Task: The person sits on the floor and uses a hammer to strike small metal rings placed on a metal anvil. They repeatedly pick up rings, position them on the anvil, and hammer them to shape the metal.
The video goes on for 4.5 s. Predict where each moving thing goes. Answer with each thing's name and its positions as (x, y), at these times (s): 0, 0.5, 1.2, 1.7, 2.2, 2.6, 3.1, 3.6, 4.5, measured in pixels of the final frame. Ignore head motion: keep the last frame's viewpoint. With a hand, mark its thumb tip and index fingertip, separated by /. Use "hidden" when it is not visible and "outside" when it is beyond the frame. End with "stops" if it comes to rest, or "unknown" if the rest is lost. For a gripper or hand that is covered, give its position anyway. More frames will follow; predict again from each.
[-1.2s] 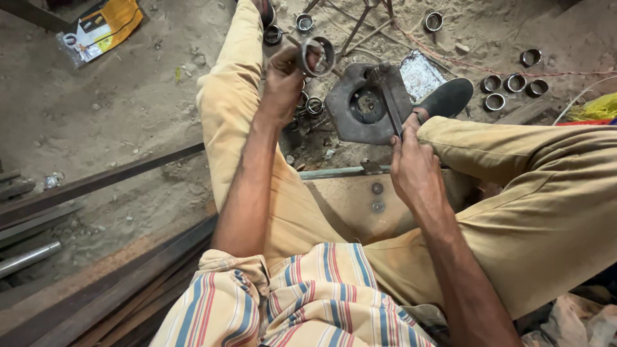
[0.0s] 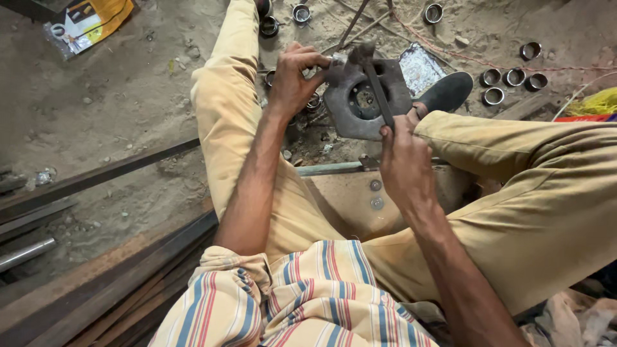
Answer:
metal hammer: (376, 89) (376, 94) (385, 94) (374, 117) stops
metal ring with pin: (335, 66) (336, 66) (323, 56) (296, 35) (291, 54) (291, 55) (290, 56) (299, 53) (309, 50)
left hand: (331, 70)/(332, 62) (334, 75)/(334, 64) (318, 61)/(317, 50) (293, 41)/(277, 31) (283, 56)/(288, 48) (291, 47)/(289, 47) (301, 49)/(293, 48) (305, 48)/(302, 47) (304, 45)/(306, 39)
right hand: (388, 128)/(391, 121) (386, 132)/(390, 134) (395, 132)/(396, 124) (383, 145)/(394, 148) (379, 149)/(392, 148) (379, 148)/(392, 142) (379, 145)/(399, 111) stops

